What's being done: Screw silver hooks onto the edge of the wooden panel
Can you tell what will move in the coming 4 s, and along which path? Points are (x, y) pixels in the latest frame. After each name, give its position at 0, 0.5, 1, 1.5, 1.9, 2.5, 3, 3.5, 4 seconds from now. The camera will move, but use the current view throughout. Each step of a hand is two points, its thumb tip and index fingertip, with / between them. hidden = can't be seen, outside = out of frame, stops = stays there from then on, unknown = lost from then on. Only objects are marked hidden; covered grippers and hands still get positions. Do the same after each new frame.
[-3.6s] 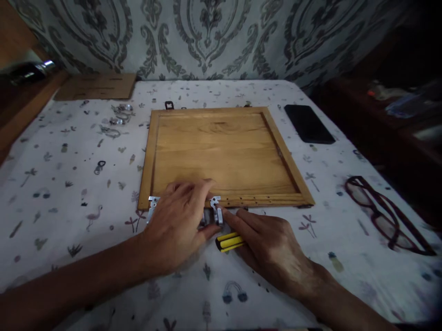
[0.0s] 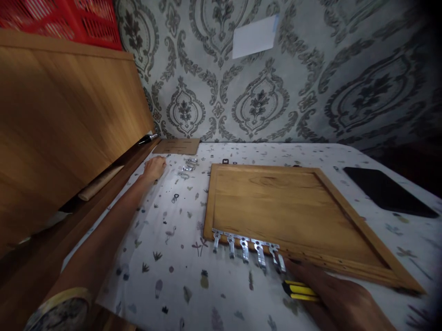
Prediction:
left hand: (169, 165)/(167, 160) (174, 171)/(174, 175) (273, 239)/(267, 243) (273, 245)/(271, 250) (274, 243)/(272, 249) (270, 245)/(272, 250) (274, 246)/(273, 247) (268, 243)/(270, 245) (254, 227)/(263, 237)

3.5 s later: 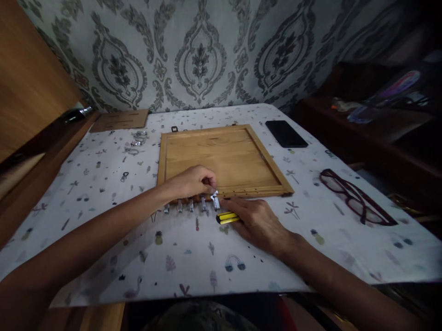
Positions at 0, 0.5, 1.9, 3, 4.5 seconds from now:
left hand: (210, 191)/(211, 192) (196, 181)/(205, 187) (217, 212)/(207, 202) (218, 212)/(206, 203) (220, 213)/(211, 197)

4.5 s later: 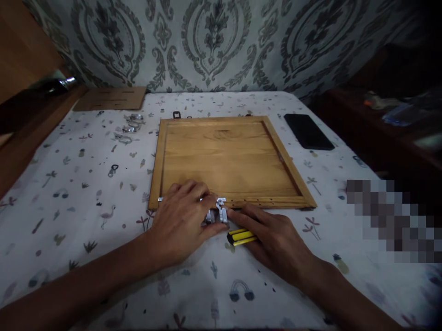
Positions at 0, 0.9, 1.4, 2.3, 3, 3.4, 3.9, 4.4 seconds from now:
yellow and black screwdriver: (242, 237) (277, 226) (316, 185) (282, 187) (271, 190) (264, 190) (259, 183) (256, 182)
right hand: (251, 226)/(225, 212) (258, 214)/(241, 195) (330, 161)/(268, 176) (256, 184)/(263, 182) (249, 191)/(250, 186) (239, 192)/(245, 192) (265, 175)/(249, 165) (263, 179)/(257, 160)

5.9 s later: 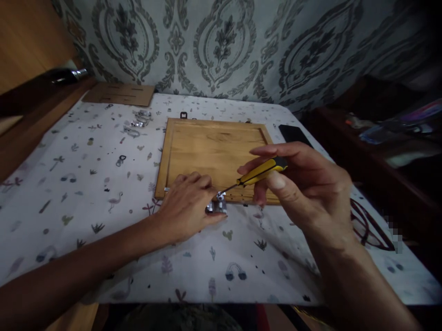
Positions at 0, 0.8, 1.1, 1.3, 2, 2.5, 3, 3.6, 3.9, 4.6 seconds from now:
right hand: (258, 173)/(255, 157) (245, 177)/(254, 176) (253, 175)/(244, 160) (247, 179)/(246, 177) (240, 182)/(247, 179) (239, 182)/(250, 179) (248, 180)/(246, 174) (249, 178)/(253, 176) (250, 178)/(246, 169) (244, 179)/(254, 174)

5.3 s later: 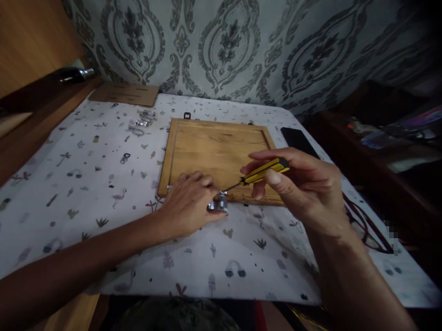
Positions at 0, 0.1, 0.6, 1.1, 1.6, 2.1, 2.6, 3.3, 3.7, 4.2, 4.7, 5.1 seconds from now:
yellow and black screwdriver: (261, 173) (263, 176) (262, 176) (286, 175) (272, 175) (265, 177) (263, 178) (258, 180) (262, 179) stops
left hand: (224, 213)/(214, 200) (224, 214)/(214, 200) (225, 214)/(214, 199) (224, 214)/(215, 200) (225, 215)/(215, 200) (224, 214)/(214, 200) (224, 214)/(214, 199) (223, 210)/(213, 189) (140, 156)/(144, 160) (117, 122)/(113, 114) (123, 123)/(118, 116) (115, 118)/(112, 124)
right hand: (258, 174)/(253, 159) (257, 176)/(256, 169) (255, 178)/(258, 169) (285, 163)/(278, 164) (277, 171)/(270, 167) (270, 172)/(262, 170) (265, 174)/(257, 174) (257, 175)/(251, 176) (260, 172)/(253, 177) (264, 173)/(255, 179) (263, 174)/(255, 179) (262, 174)/(260, 178)

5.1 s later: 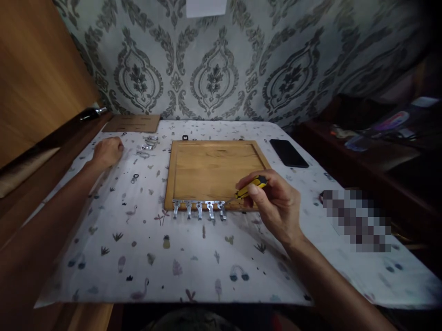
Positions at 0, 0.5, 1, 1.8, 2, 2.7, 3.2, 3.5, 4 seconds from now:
left hand: (126, 145)/(123, 150) (198, 181)/(195, 184) (218, 202)/(221, 206) (219, 205)/(222, 208) (219, 206)/(221, 208) (218, 204)/(220, 206) (219, 203)/(219, 209) (214, 195)/(216, 202) (220, 219)/(215, 209)

